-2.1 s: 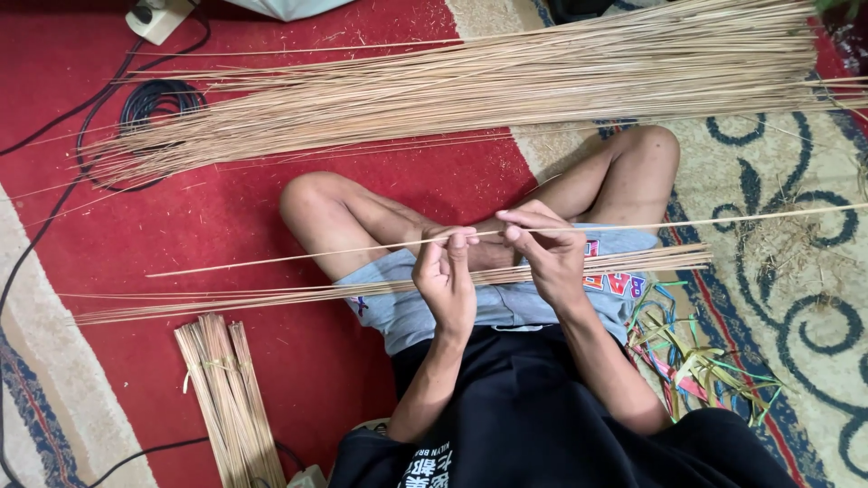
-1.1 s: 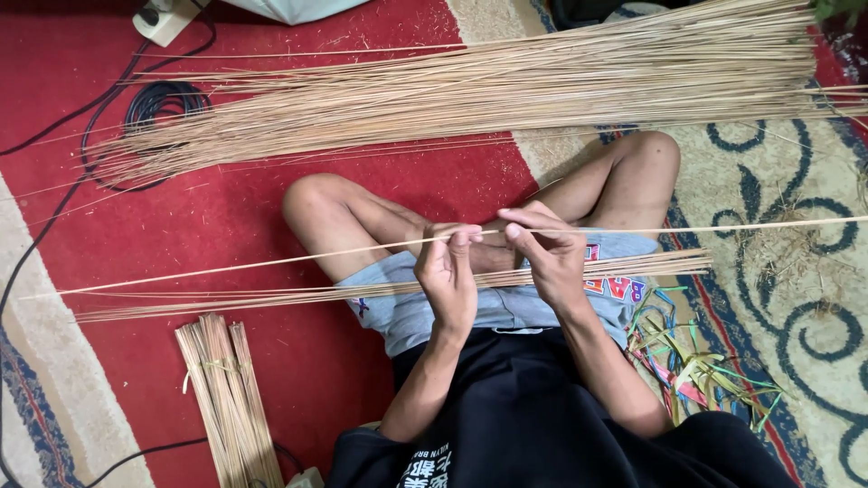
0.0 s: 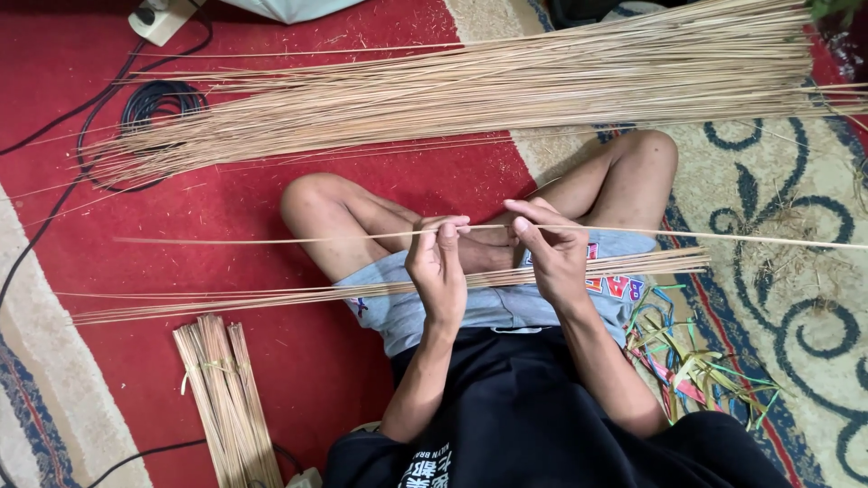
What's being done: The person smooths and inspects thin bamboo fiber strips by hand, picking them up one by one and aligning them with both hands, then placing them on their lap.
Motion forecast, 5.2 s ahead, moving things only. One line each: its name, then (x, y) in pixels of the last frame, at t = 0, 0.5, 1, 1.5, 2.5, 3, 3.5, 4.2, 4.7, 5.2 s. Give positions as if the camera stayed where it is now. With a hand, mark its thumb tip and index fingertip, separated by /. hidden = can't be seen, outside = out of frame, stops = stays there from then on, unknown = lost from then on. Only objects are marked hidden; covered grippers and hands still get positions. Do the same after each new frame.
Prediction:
long thin bamboo strip: (488, 226) (462, 230) (469, 228) (483, 220) (447, 228) (437, 239) (438, 236) (441, 233) (431, 232) (440, 235)
left hand: (449, 221)/(469, 219) (454, 223)/(473, 222) (453, 220)/(472, 220) (437, 217)/(455, 215) (443, 220)/(460, 223) (477, 231)/(487, 233) (455, 228)/(470, 231) (464, 224)/(477, 223) (454, 224)/(471, 225) (477, 225)/(490, 227)
right hand: (513, 221)/(504, 205) (512, 222)/(507, 203) (520, 220)/(515, 200) (526, 214)/(519, 195) (500, 232)/(496, 223) (497, 239)/(491, 234) (514, 222)/(502, 222) (521, 220)/(514, 210) (507, 235)/(500, 219) (505, 230)/(503, 225)

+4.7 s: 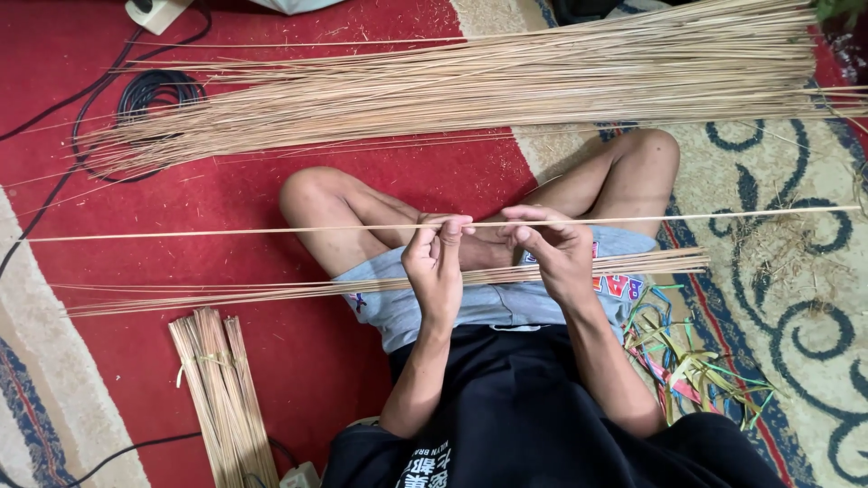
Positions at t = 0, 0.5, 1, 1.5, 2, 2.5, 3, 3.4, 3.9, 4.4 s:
left hand: (458, 219)/(475, 220) (481, 220)/(493, 223) (469, 219)/(483, 226) (479, 221)/(492, 224) (479, 222)/(491, 227) (467, 224)/(482, 223) (455, 222)/(480, 220) (457, 220)/(484, 218) (454, 219)/(481, 221) (462, 220)/(489, 226)
right hand: (510, 231)/(504, 215) (508, 226)/(506, 221) (500, 232)/(498, 231) (517, 222)/(507, 218) (517, 228)/(510, 221) (532, 218)/(523, 213) (529, 214)/(522, 200) (529, 215)/(526, 193) (507, 232)/(503, 229) (509, 231)/(508, 214)

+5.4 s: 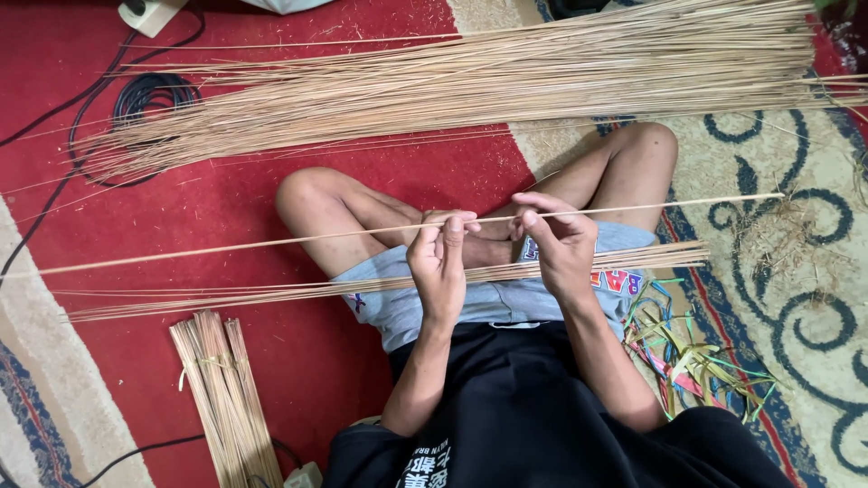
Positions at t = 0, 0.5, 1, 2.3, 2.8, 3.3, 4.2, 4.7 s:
long thin bamboo strip: (387, 230) (371, 229) (361, 229) (370, 240) (377, 235) (373, 234) (350, 243) (357, 238)
left hand: (459, 216)/(478, 217) (456, 216)/(478, 215) (442, 215)/(466, 219) (456, 217)/(474, 214) (448, 214)/(468, 209) (463, 217)/(475, 212) (452, 216)/(466, 213) (443, 214)/(459, 207)
right hand: (524, 213)/(516, 199) (523, 215)/(515, 209) (518, 221)/(509, 206) (506, 216)/(502, 225) (524, 207)/(515, 235) (518, 212)/(508, 209) (528, 208)/(521, 214) (561, 201)/(544, 206)

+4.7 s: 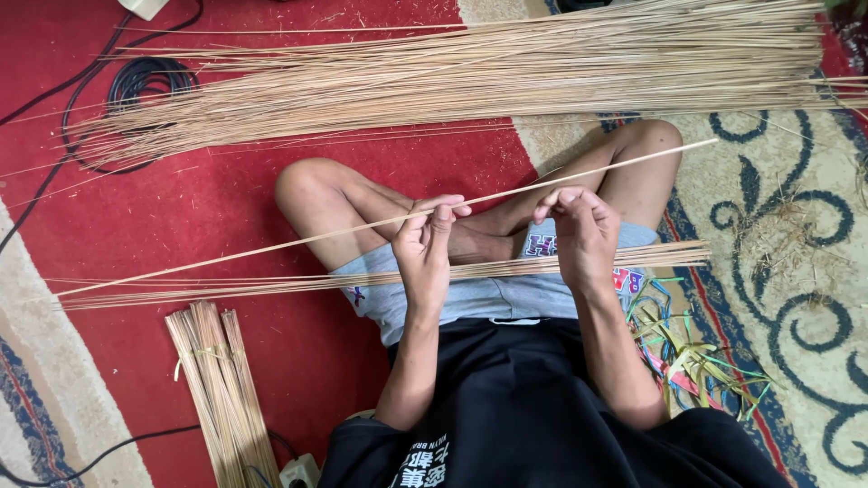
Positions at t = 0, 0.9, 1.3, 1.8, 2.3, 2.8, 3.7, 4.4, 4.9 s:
long thin bamboo strip: (359, 228) (344, 232) (338, 222) (338, 218) (333, 250) (338, 228) (341, 242) (341, 249) (341, 255)
left hand: (448, 205)/(464, 198) (480, 213)/(496, 210) (461, 211)/(481, 208) (458, 209)/(478, 211) (474, 218)/(492, 219) (460, 212)/(480, 216) (464, 215)/(482, 218) (469, 217)/(487, 218) (473, 218)/(491, 219)
right hand: (566, 193)/(549, 198) (518, 211)/(511, 200) (526, 211)/(515, 210) (520, 223)/(520, 207) (546, 197)/(515, 218) (514, 217)/(506, 221) (525, 215)/(521, 207) (556, 202)/(526, 207) (534, 211)/(528, 204)

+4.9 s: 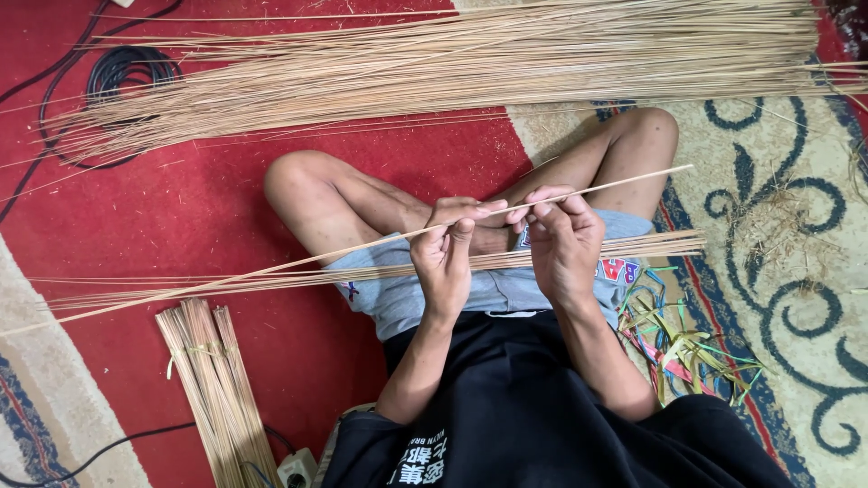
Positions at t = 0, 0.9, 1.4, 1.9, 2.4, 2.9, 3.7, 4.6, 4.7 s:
long thin bamboo strip: (339, 252) (338, 227) (339, 220) (337, 240) (332, 228) (321, 226) (313, 225) (309, 242) (306, 245)
left hand: (475, 214)/(493, 215) (461, 209)/(481, 212) (460, 208)/(479, 211) (476, 214)/(494, 219) (457, 209)/(476, 212) (466, 206)/(474, 209) (462, 206)/(468, 207) (466, 204)/(470, 209) (470, 205)/(474, 210)
right hand: (537, 205)/(531, 197) (524, 214)/(521, 201) (523, 209)/(520, 202) (570, 191)/(529, 213) (538, 200)/(518, 200) (533, 204)/(528, 195) (534, 211)/(528, 201) (523, 200)/(516, 204) (523, 199)/(516, 207)

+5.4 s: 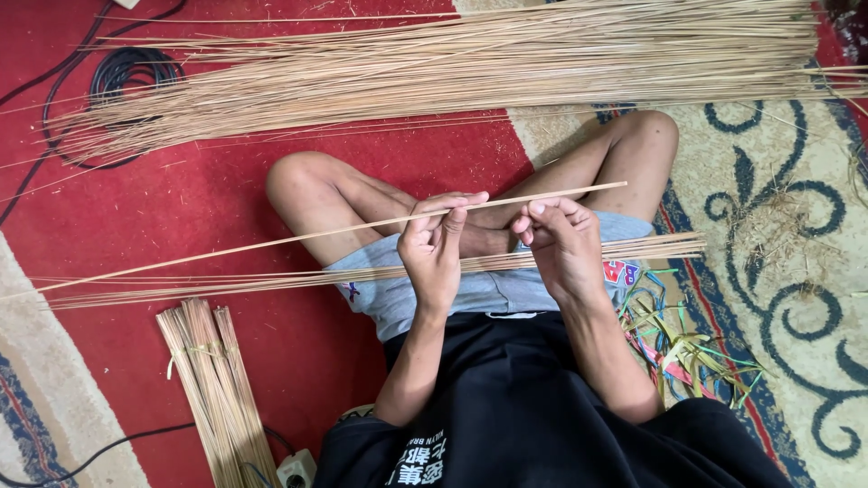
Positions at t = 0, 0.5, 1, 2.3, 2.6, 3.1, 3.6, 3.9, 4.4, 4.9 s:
long thin bamboo strip: (309, 236) (307, 218) (310, 236) (307, 224) (313, 235) (308, 220) (311, 232) (313, 211) (309, 223) (307, 226)
left hand: (465, 204)/(471, 207) (450, 204)/(456, 209) (462, 209)/(469, 213) (467, 206)/(462, 213) (491, 211)/(486, 218) (464, 206)/(459, 210) (472, 206)/(465, 210) (468, 205)/(465, 205) (472, 205)/(465, 205) (487, 205)/(474, 205)
right hand: (537, 205)/(531, 208) (522, 213)/(535, 176) (527, 199)/(520, 198) (515, 219)/(511, 199) (540, 193)/(529, 208) (506, 219)/(507, 212) (508, 206)/(495, 215) (499, 217)/(489, 212) (498, 227)/(504, 194) (523, 201)/(508, 205)

